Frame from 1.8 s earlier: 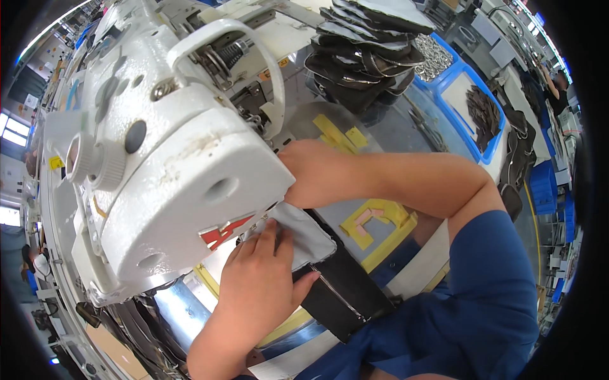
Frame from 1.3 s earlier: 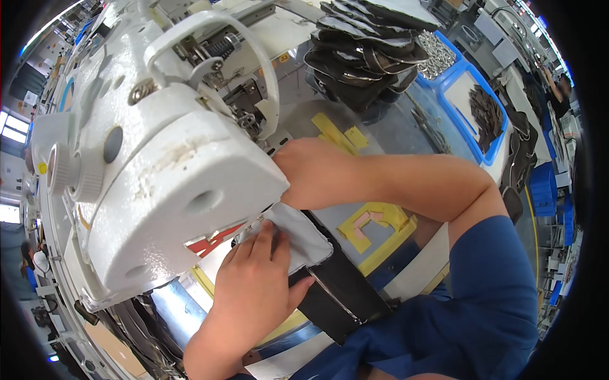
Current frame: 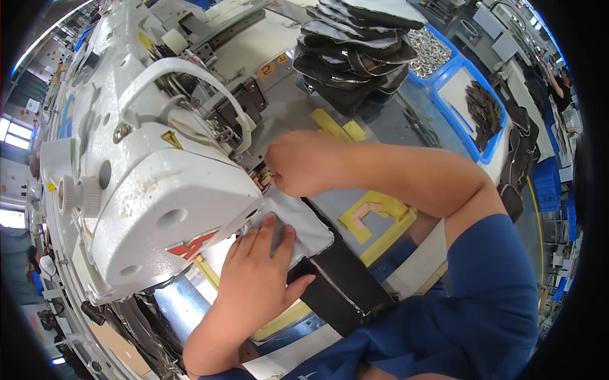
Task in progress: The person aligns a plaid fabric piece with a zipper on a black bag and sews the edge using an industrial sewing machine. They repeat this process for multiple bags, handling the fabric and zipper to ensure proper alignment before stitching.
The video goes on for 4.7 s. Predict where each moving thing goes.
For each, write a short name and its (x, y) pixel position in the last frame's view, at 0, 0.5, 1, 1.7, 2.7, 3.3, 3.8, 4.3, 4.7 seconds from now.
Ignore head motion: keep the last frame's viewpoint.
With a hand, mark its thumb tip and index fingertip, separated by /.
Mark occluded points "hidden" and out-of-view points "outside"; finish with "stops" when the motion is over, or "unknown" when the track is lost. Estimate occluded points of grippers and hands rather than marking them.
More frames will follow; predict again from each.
long black zippered bag panel with plaid lining: (330, 274) (341, 268) (258, 320) (346, 351) (302, 299) (322, 307) (330, 290) (322, 293) (311, 299)
left hand: (308, 279)/(289, 232) (308, 258)/(306, 233) (129, 361)/(113, 354) outside (269, 283)/(256, 262) (315, 299)/(283, 256) (316, 301)/(317, 292) (305, 314)/(283, 331) (306, 329)/(317, 326)
right hand: (283, 179)/(292, 175) (294, 173)/(303, 167) (360, 306)/(346, 282) (406, 337)/(329, 323) (307, 284)/(305, 255) (297, 280)/(274, 254) (348, 341)/(311, 299) (313, 313)/(311, 285) (318, 321)/(296, 294)

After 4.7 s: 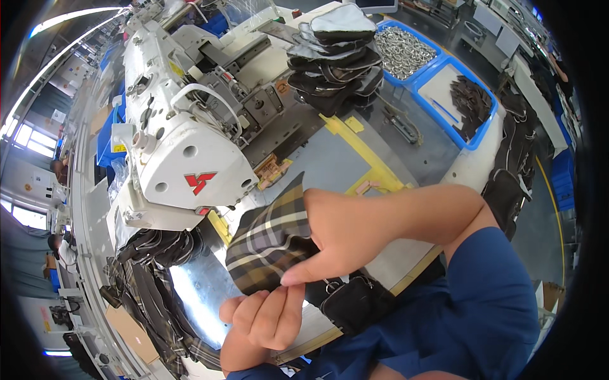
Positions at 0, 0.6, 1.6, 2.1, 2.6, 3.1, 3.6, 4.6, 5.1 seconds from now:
long black zippered bag panel with plaid lining: (290, 255) (289, 256) (310, 297) (306, 299) (287, 298) (280, 290) (282, 294) (308, 285) (309, 293)
left hand: (287, 285)/(295, 281) (290, 283)/(294, 284) (288, 298)/(290, 305) (277, 293)/(277, 303) (273, 323)/(253, 305) (268, 305)/(267, 301) (278, 301)/(273, 305) (283, 276)/(272, 266) (293, 269)/(283, 262)
right hand: (293, 272)/(279, 250) (289, 269)/(283, 250) (294, 268)/(290, 268) (320, 299)/(300, 290) (306, 299)/(299, 292) (305, 302)/(296, 295) (312, 300)/(296, 298) (292, 274)/(284, 262) (290, 283)/(287, 271)

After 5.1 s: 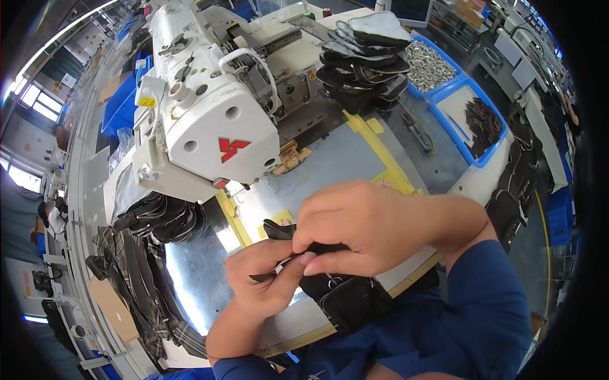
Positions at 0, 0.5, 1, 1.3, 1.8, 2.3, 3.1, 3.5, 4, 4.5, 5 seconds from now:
long black zippered bag panel with plaid lining: (325, 277) (331, 269) (324, 261) (323, 253) (335, 241) (337, 237) (336, 232) (333, 229) (331, 233) (337, 229) (333, 236)
left hand: (308, 254)/(300, 246) (315, 250)/(306, 240) (296, 219)/(287, 217) (281, 193)/(278, 185) (307, 205)/(285, 190) (326, 227)/(296, 180) (331, 240)/(304, 185) (332, 242)/(303, 186) (331, 238)/(304, 187) (328, 228)/(305, 178) (327, 234)/(300, 182)
right hand: (313, 264)/(311, 251) (318, 249)/(319, 238) (297, 218)/(291, 201) (296, 201)/(299, 199) (312, 183)/(328, 182) (306, 177)/(321, 173) (317, 221)/(308, 186) (318, 221)/(308, 184) (317, 221)/(306, 186) (393, 117)/(401, 116) (473, 118)/(476, 111)

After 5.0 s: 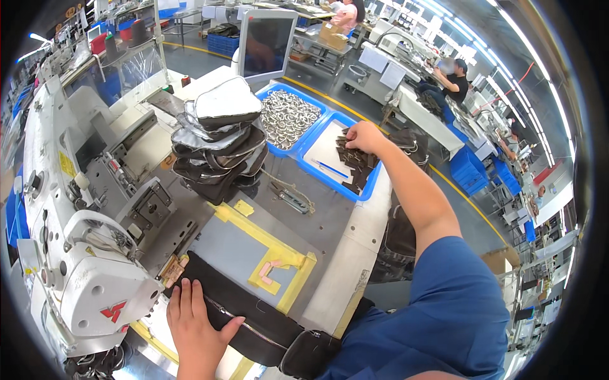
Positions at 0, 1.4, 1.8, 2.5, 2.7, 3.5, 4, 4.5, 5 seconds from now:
long black zippered bag panel with plaid lining: (247, 323) (248, 321) (251, 321) (244, 322) (247, 322) (239, 334) stops
small dark fabric tab: (348, 142) (199, 291) (205, 290) hidden hidden hidden hidden hidden hidden
left hand: (241, 322)/(193, 285) (251, 322)/(229, 305) (250, 322)/(227, 301) (234, 315)/(198, 295) (235, 316)/(197, 292) (227, 319)/(186, 303) (227, 322)/(183, 303) (226, 323)/(182, 303) (220, 326)/(181, 301)
right hand: (347, 147)/(349, 139) (218, 292)/(206, 285) (214, 287)/(205, 282) (208, 287)/(198, 282) (212, 289)/(204, 283) (201, 290)/(198, 288) (203, 298)/(187, 292) stops

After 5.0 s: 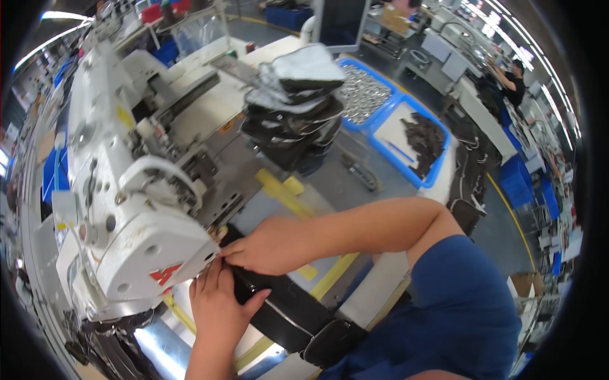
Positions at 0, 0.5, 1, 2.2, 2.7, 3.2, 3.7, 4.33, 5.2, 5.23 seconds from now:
long black zippered bag panel with plaid lining: (281, 309) (293, 299) (291, 297) (271, 297) (267, 297) (267, 291) (271, 301) (254, 316) (256, 311) (256, 310)
small silver metal D-ring: hidden hidden (353, 88) (234, 252) hidden hidden hidden hidden hidden hidden
left hand: (263, 296)/(228, 267) (277, 291)/(239, 262) (280, 294)/(252, 266) (293, 299)/(250, 259) (287, 296)/(247, 256) (282, 297)/(246, 258) (275, 291)/(242, 254) (259, 286)/(229, 263) (275, 298)/(226, 263) (276, 299)/(226, 263)
right hand: (255, 267)/(239, 261) (337, 114)/(336, 112) (358, 97)/(354, 91) (252, 249)/(253, 239) (260, 245)/(249, 238) (266, 252)/(248, 242) (260, 249)/(248, 241) (246, 256)/(240, 251) (259, 289)/(235, 248) (260, 290)/(235, 249)

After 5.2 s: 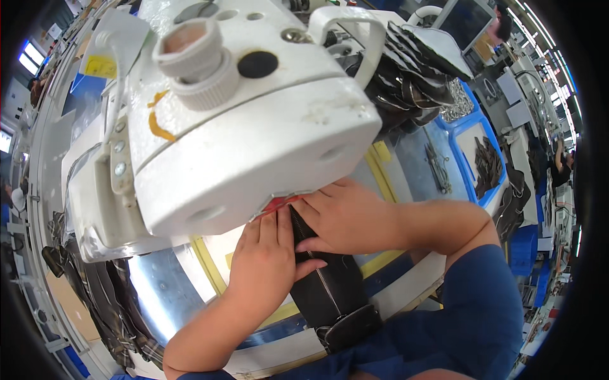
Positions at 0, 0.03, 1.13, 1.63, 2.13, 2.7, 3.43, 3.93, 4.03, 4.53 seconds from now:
long black zippered bag panel with plaid lining: (324, 275) (324, 275) (331, 274) (329, 269) (333, 272) (331, 268) (332, 258) stops
small black zip pouch with grey backing: (442, 50) (442, 50) (442, 50) (442, 50) (442, 50) (442, 50) (306, 272) (317, 270) (324, 269) (336, 280)
left hand: (317, 263)/(283, 207) (318, 264)/(282, 207) (322, 275)/(275, 203) (319, 269)/(279, 200) (319, 268)/(276, 198) (291, 271)/(251, 217) (286, 242)/(275, 217) (270, 255)/(270, 244) (270, 261)/(276, 252) (292, 269)/(287, 257)
right hand: (307, 248)/(298, 194) (307, 250)/(297, 194) (303, 251)/(293, 192) (303, 249)/(294, 192) (301, 250)/(292, 193) (402, 94)/(414, 68) (329, 307)/(321, 291) (326, 248)/(317, 241) (327, 253)/(319, 248) (314, 264)/(313, 256)

